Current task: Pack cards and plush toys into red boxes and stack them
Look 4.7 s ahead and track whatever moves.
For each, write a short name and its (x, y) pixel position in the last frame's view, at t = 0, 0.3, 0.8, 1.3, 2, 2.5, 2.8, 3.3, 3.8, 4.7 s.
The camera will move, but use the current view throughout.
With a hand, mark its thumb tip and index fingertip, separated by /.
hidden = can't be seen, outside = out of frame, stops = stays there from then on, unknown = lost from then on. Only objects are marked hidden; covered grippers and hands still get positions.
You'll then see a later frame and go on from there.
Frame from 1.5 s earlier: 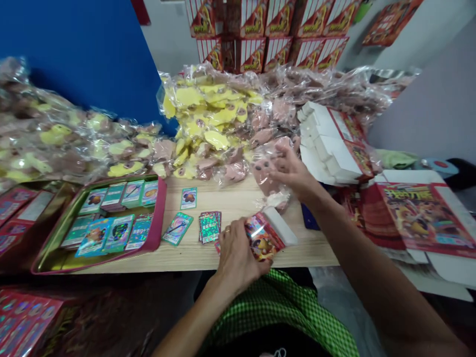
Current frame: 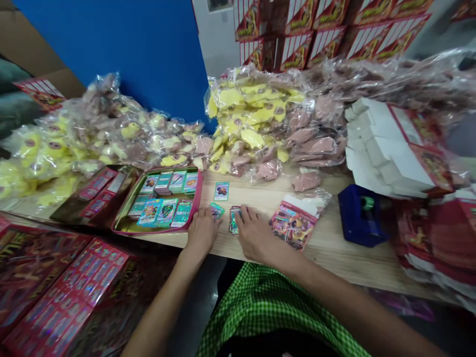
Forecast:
red printed toy box: (293, 224) (293, 224) (293, 224) (290, 233) (291, 218) (293, 224) (294, 233) (289, 249) (315, 251) (317, 247)
small bunch of trading cards: (236, 219) (239, 216) (241, 201) (311, 186) hidden hidden hidden hidden hidden hidden
left hand: (217, 217)/(212, 213) (210, 217)/(213, 216) (211, 208)/(215, 212) (293, 213)/(288, 201) (276, 212)/(269, 203) (270, 219)/(269, 203) (277, 245)/(279, 230) (280, 264)/(286, 251) (304, 258)/(323, 257) (315, 261)/(330, 259)
right hand: (245, 235)/(236, 214) (244, 229)/(235, 222) (253, 206)/(248, 208) (329, 182)/(318, 177) (317, 216)/(307, 205) (321, 223)/(312, 214) (329, 249)/(316, 239) (337, 270)/(316, 259) (385, 235)/(380, 231) (371, 280)/(362, 256)

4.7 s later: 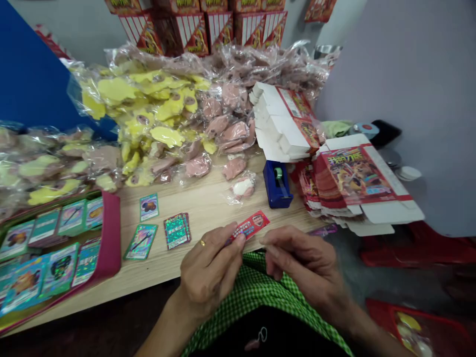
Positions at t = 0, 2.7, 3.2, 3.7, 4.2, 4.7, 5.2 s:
red printed toy box: (245, 229) outside outside outside (161, 196) (169, 188) (171, 183)
red printed toy box: (361, 176) hidden (212, 230) stops

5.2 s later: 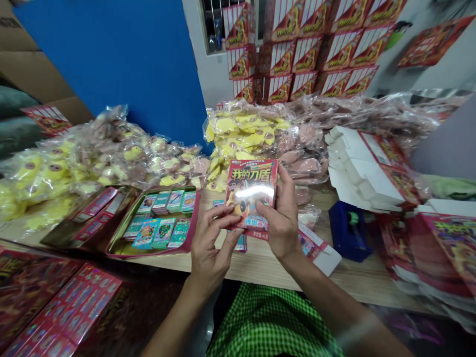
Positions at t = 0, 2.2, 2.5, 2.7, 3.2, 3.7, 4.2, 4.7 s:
red printed toy box: (314, 247) (314, 247) (314, 247) (312, 232) (292, 256) (297, 248) (309, 259) (310, 287)
right hand: (255, 199)/(276, 162) (340, 233)/(329, 225) (313, 233)/(305, 218) (307, 230)/(305, 214) (287, 249)/(282, 242) (297, 245)/(280, 228) (304, 264)/(288, 237) (306, 259)/(306, 277)

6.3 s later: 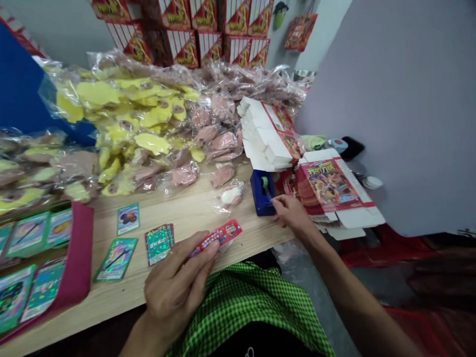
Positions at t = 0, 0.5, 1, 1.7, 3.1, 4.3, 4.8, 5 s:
red printed toy box: (218, 238) (216, 237) (212, 237) (210, 238) (203, 230) (185, 266) (178, 265) (178, 265)
bagged pink plush toy: (222, 176) (222, 176) (222, 176) (222, 176) (230, 190) hidden hidden hidden
left hand: (205, 256)/(214, 248) (205, 258)/(212, 250) (206, 259)/(211, 255) (214, 247)/(215, 247) (217, 245)/(191, 209) (218, 231)/(186, 210) (112, 267)/(123, 254) (124, 263)/(125, 261)
right hand: (273, 200)/(271, 202) (269, 210)/(274, 219) (221, 256)/(214, 217) (209, 250)/(224, 204) (246, 182)/(236, 167) (203, 208)/(212, 214) unknown

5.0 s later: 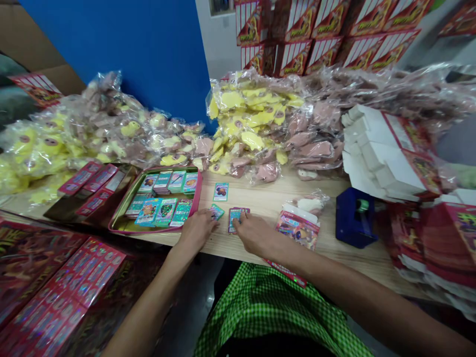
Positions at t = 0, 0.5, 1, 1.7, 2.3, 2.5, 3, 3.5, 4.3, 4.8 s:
red printed toy box: (295, 238) (295, 238) (301, 244) (311, 227) (298, 216) (300, 224) (303, 220) (306, 231) (306, 235) (301, 232)
small bunch of trading cards: (237, 219) (242, 203) (323, 185) (328, 190) (299, 206) (292, 210) (295, 220) hidden hidden hidden
left hand: (214, 221)/(214, 220) (232, 200)/(233, 203) (293, 214)/(288, 218) (286, 220)/(288, 219) (274, 222)/(281, 226) (270, 224)/(255, 205) (272, 229)/(286, 223) (274, 235)/(286, 236) (283, 255)/(290, 241) (284, 241)/(296, 238)
right hand: (247, 232)/(237, 228) (254, 196)/(249, 203) (341, 180)/(335, 174) (357, 188)/(345, 180) (297, 227)/(291, 221) (320, 227)/(306, 207) (321, 240)/(315, 218) (324, 243)/(314, 232) (328, 249)/(319, 243) (326, 251)/(314, 250)

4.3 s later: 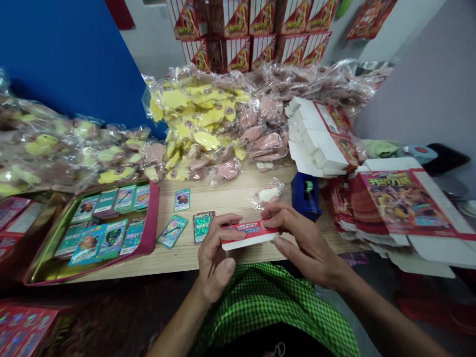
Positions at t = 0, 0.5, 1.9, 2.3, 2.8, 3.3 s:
red printed toy box: (249, 233) (245, 231) (267, 217) (259, 221) (263, 219) (264, 219)
left hand: (234, 258)/(244, 240) (238, 242)/(247, 236) (251, 230)/(260, 226) (252, 229)/(250, 219) (252, 232)/(263, 224) (263, 224)/(260, 226)

